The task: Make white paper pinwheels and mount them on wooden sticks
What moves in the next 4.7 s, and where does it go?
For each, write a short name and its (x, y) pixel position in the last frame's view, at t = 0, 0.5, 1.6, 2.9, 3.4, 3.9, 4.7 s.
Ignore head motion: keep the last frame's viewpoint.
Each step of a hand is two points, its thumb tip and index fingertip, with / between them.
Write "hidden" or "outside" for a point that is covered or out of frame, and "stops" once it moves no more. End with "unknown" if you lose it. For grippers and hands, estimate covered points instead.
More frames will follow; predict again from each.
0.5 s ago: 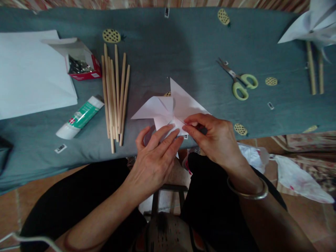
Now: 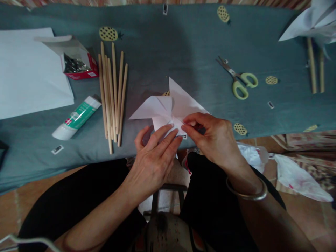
white paper pinwheel: (172, 117) (171, 117) (170, 113) (176, 112) (175, 108) stops
left hand: (174, 153)/(184, 139) (175, 153)/(184, 138) (175, 149)/(183, 138) (171, 144)/(180, 126) (172, 139)/(179, 122) (172, 137)/(179, 123) (174, 137)/(182, 123)
right hand: (184, 126)/(182, 126) (188, 126)/(179, 120) (185, 124)/(172, 117) (205, 136)/(202, 122) (186, 146)/(182, 129) (191, 135)/(183, 129) (190, 118)/(193, 98)

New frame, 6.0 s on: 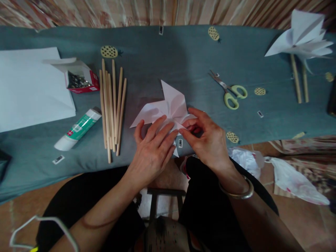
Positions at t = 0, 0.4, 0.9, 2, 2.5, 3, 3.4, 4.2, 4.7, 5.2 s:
left hand: (174, 146)/(182, 133) (174, 144)/(185, 134) (174, 145)/(185, 134) (174, 144)/(186, 132) (173, 144)/(182, 133) (174, 144)/(181, 133) (174, 144)/(184, 133) (148, 138)/(159, 121) (169, 133)/(172, 126) (168, 135)/(170, 129)
right hand: (182, 129)/(186, 110) (182, 130)/(185, 111) (183, 130)/(184, 111) (183, 132)/(184, 113) (180, 130)/(167, 123) (179, 128)/(167, 123) (179, 124)/(168, 123) (175, 125)/(164, 120) (176, 125)/(168, 122) (180, 124)/(168, 119)

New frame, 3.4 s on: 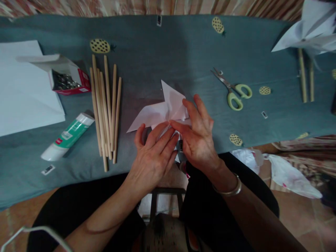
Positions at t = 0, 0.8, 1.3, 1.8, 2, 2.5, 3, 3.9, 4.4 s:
left hand: (174, 149)/(186, 138) (146, 147)/(160, 129) (170, 139)/(172, 130) (168, 140)/(171, 133) (168, 140)/(170, 134) (169, 140)/(171, 134) (171, 140)/(171, 133) (171, 140)/(172, 133) (168, 143)/(172, 133)
right hand: (180, 128)/(168, 127) (176, 129)/(164, 123) (177, 129)/(168, 125) (181, 127)/(168, 122) (186, 122)/(172, 116) (179, 127)/(169, 123) (183, 125)/(170, 118) (186, 125)/(172, 119) (171, 128)/(162, 124)

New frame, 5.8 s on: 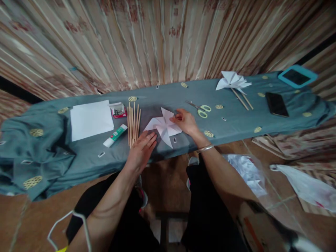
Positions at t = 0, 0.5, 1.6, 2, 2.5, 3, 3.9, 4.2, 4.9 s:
white paper pinwheel: (166, 125) (166, 126) (166, 119) (163, 118) (166, 122) (168, 122) (162, 124) (160, 122) (160, 125)
left hand: (149, 137)/(149, 132) (158, 135)/(152, 129) unknown
right hand: (170, 119)/(175, 111) (173, 122)/(174, 112) (173, 119)/(174, 111) (170, 122)/(171, 108) (172, 120)/(174, 113) (173, 119)/(174, 108) (166, 124)/(167, 111) (166, 125)/(169, 106) (167, 127)/(170, 109)

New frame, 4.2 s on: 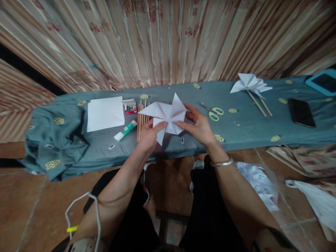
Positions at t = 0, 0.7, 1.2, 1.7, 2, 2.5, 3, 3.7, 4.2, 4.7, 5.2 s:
white paper pinwheel: (170, 120) (170, 123) (169, 125) (129, 110) (81, 112) (69, 113) (80, 112) (124, 111) (159, 108) (163, 108) (162, 111)
left hand: (169, 124)/(165, 121) (172, 127)/(168, 123) (171, 127)/(166, 122) (132, 112)/(128, 113) (88, 113)/(81, 111) (76, 112)/(70, 111) (88, 112)/(78, 106) (129, 110)/(120, 110) (162, 108)/(157, 107) (166, 109)/(161, 109) (165, 110)/(159, 110)
right hand: (176, 124)/(180, 105) (177, 126)/(181, 108) (181, 125)/(184, 108) (176, 120)/(177, 119) (153, 119)/(151, 120) (131, 108)/(132, 110) (128, 106)/(128, 109) (181, 129)/(180, 130) (187, 127)/(184, 127) (181, 127)/(179, 128) (189, 120)/(185, 119)

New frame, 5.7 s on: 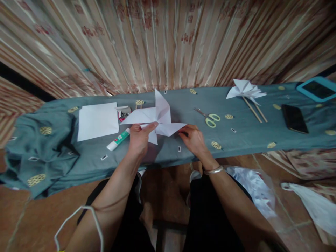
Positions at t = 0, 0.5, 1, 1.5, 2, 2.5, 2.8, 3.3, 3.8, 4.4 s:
white paper pinwheel: (158, 122) (160, 122) (161, 124) (163, 125) (174, 128) stops
metal thumbtack: hidden hidden hidden (182, 141) (178, 133) stops
left hand: (160, 124)/(155, 120) (162, 123)/(158, 122) (164, 126)/(159, 123) (166, 127)/(161, 123) (177, 131)/(173, 130) (177, 133)/(175, 130) (176, 133)/(175, 131) stops
right hand: (180, 133)/(176, 133) (181, 136)/(177, 136) (180, 138)/(178, 138) (184, 140)/(183, 141) (180, 135)/(179, 134) stops

